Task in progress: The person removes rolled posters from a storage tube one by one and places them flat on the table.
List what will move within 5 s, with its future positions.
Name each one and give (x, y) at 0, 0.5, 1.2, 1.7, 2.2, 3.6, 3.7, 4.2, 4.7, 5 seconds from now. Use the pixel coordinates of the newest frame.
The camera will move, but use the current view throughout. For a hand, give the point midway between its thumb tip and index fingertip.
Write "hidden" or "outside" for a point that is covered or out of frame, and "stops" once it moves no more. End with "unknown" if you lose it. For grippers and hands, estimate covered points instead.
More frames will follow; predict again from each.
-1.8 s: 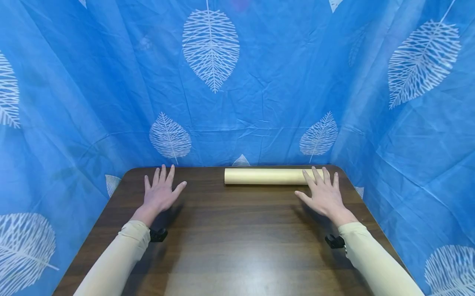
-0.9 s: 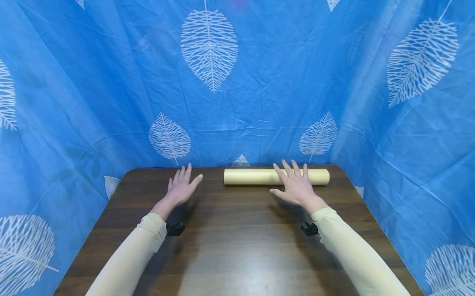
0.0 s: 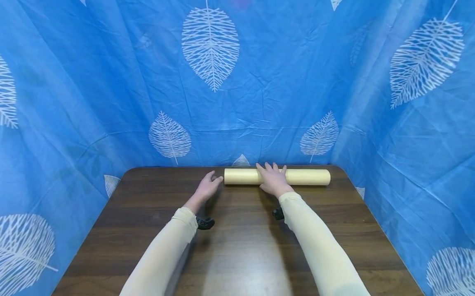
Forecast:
left hand: (219, 175) (226, 173) (230, 180) (231, 175) (232, 175) (232, 176) (229, 176) stops

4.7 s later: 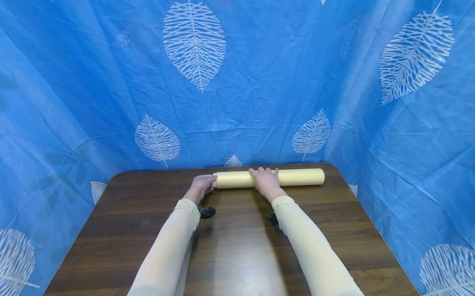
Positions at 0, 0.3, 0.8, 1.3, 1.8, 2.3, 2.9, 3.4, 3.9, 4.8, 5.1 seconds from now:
right hand: (255, 180) (255, 180) (255, 180) (256, 179) (242, 179) (225, 181) stops

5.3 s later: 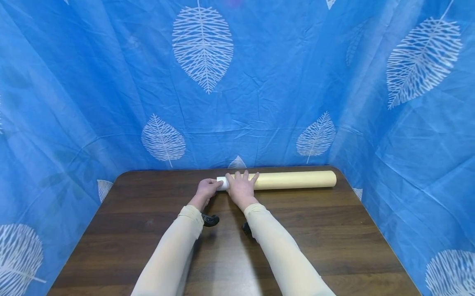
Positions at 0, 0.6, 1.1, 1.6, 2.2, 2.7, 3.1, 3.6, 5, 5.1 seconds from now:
left hand: (222, 184) (220, 183) (219, 185) (218, 185) (218, 185) (214, 183) (214, 181) (211, 179) stops

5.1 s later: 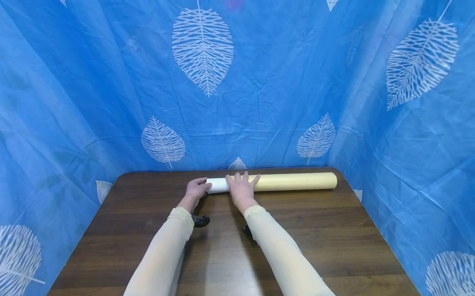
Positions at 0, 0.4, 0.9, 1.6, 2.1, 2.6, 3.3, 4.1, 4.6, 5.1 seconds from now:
left hand: (210, 181) (208, 182) (206, 183) (205, 183) (203, 183) (203, 183) (201, 184) (199, 183) (198, 185) (197, 186)

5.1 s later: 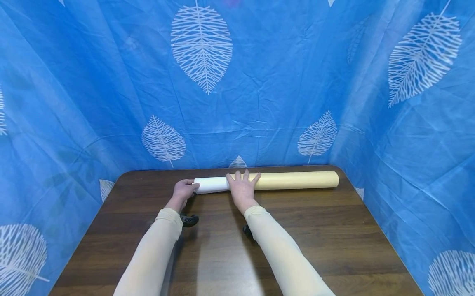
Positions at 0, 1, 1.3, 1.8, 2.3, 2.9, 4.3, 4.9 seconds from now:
left hand: (197, 184) (191, 183) (190, 183) (189, 183) (185, 183) (183, 184) (178, 185) (177, 185)

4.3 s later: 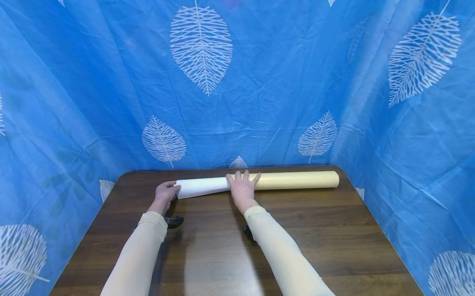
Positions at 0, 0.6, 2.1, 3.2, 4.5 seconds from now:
white rolled poster: (203, 187) (203, 187) (198, 187) (194, 186) (190, 187)
left hand: (178, 186) (177, 186) (167, 186) (159, 186) (150, 187)

